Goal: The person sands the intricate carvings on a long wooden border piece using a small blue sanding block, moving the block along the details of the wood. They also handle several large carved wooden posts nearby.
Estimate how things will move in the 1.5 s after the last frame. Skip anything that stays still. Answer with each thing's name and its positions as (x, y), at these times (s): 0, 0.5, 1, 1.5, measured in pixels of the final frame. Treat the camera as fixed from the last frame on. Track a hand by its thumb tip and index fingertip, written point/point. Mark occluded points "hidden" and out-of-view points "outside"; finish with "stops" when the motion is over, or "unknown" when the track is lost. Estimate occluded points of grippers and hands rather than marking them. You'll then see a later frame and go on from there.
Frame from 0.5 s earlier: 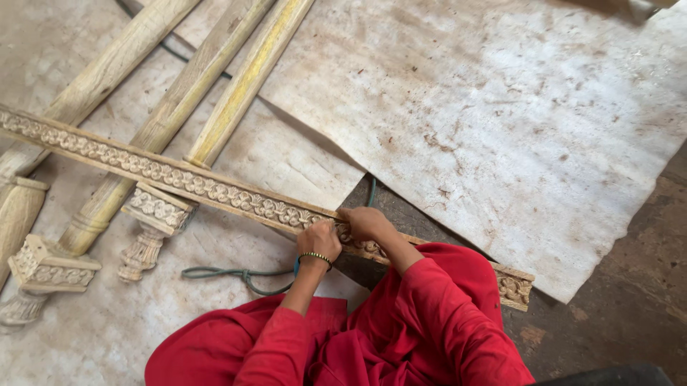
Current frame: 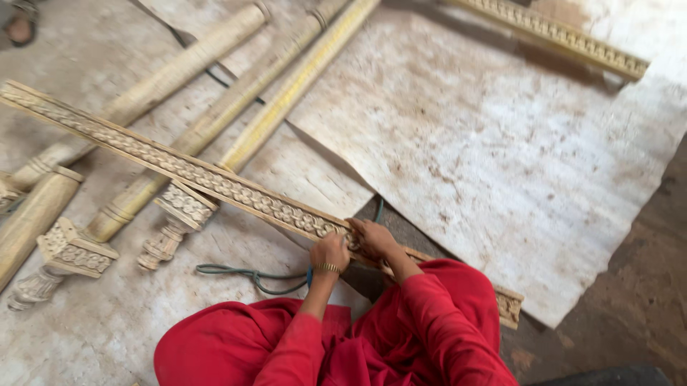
long carved wooden border strip: (258, 203) (228, 203) (220, 194) (225, 193)
blue sanding disc: (310, 276) (274, 304) (242, 256) (249, 250)
left hand: (346, 242)/(342, 241) (248, 283)/(247, 274) (275, 228)/(275, 220) (287, 223)/(288, 223)
right hand: (354, 232)/(348, 219) (342, 270)/(336, 223) (335, 264)/(332, 216) (339, 267)/(336, 217)

